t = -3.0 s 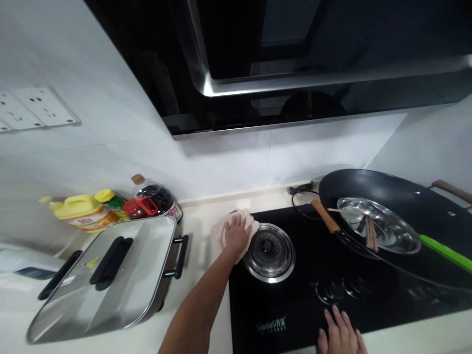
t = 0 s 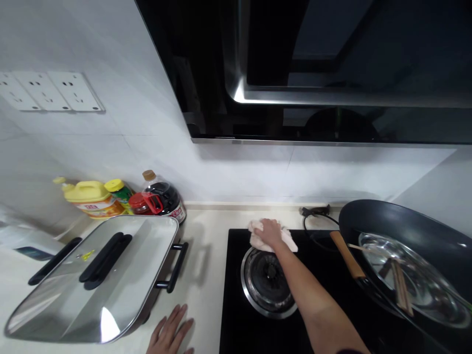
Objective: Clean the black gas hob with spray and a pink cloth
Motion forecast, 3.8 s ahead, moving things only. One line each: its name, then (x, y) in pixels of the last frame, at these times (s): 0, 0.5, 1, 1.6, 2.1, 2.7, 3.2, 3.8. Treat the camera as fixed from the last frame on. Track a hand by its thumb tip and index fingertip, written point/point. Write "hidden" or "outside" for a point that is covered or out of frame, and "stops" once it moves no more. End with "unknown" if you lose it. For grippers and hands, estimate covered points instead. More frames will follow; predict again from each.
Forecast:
pink cloth: (271, 236) (253, 231) (291, 228) (225, 234) (224, 238) (231, 226) (208, 263) (217, 232)
right hand: (255, 229)/(259, 224) (240, 224)/(243, 220) (280, 222)/(286, 215) (214, 231)/(219, 223) (219, 228)/(226, 220) (222, 228)/(224, 217) (186, 277)/(184, 263) (209, 240)/(208, 228)

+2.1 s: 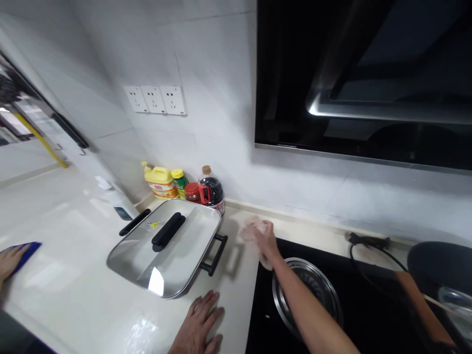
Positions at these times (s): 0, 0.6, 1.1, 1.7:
pink cloth: (259, 239) (265, 230) (241, 259) (251, 232)
right hand: (256, 228)/(262, 222) (256, 229)/(258, 219) (221, 265)/(220, 251) (244, 237)/(243, 226)

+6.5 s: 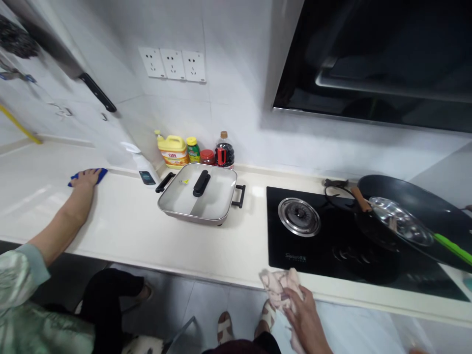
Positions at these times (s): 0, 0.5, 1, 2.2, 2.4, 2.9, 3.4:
pink cloth: (283, 290) (290, 255) (275, 258) (279, 186) (278, 191) (283, 252) (266, 218)
right hand: (287, 305)/(283, 292) (295, 261)/(297, 251) (262, 259)/(263, 247) (273, 182)/(273, 179) (271, 190)/(273, 186) (280, 261)/(274, 255) (263, 220)/(258, 215)

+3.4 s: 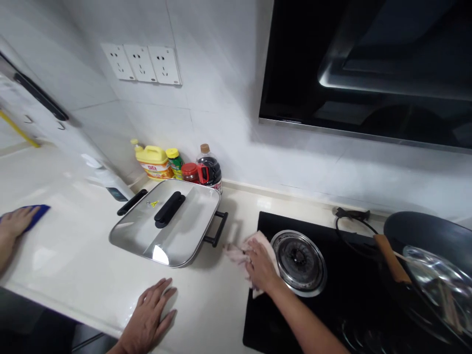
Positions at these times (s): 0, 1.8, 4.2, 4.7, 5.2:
pink cloth: (253, 259) (285, 309) (363, 286) (334, 283) (336, 337)
right hand: (248, 261)/(243, 251) (274, 313)/(274, 303) (347, 274)/(363, 269) (317, 286)/(325, 271) outside/(325, 331)

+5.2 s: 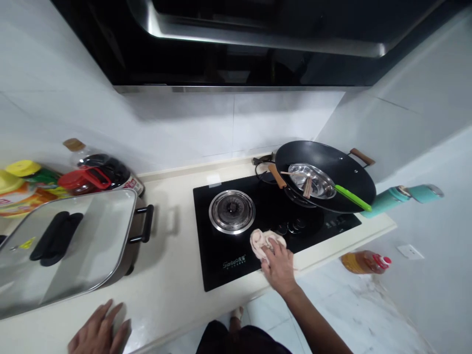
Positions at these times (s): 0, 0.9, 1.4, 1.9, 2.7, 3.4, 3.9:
pink cloth: (268, 247) (275, 267) (200, 327) (232, 256) (224, 302) (322, 250) (318, 229)
left hand: (121, 326)/(121, 307) (128, 324)/(127, 308) (128, 324)/(127, 309) (127, 326)/(127, 309) (125, 323)/(124, 307) (189, 278)/(185, 269) (189, 279)/(182, 270)
right hand: (266, 260)/(262, 248) (261, 273)/(268, 257) outside/(189, 352) (229, 260)/(227, 247) (225, 316)/(222, 305) (324, 245)/(322, 240) (316, 221)/(316, 216)

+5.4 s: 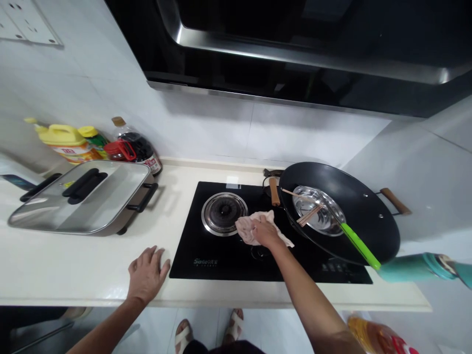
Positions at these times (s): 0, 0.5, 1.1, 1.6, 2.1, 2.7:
pink cloth: (260, 229) (225, 254) (286, 282) (272, 243) (270, 253) (316, 279)
right hand: (256, 228)/(253, 226) (205, 271)/(214, 255) (279, 291)/(277, 282) (275, 237)/(277, 222) (273, 247)/(267, 239) (314, 285)/(311, 274)

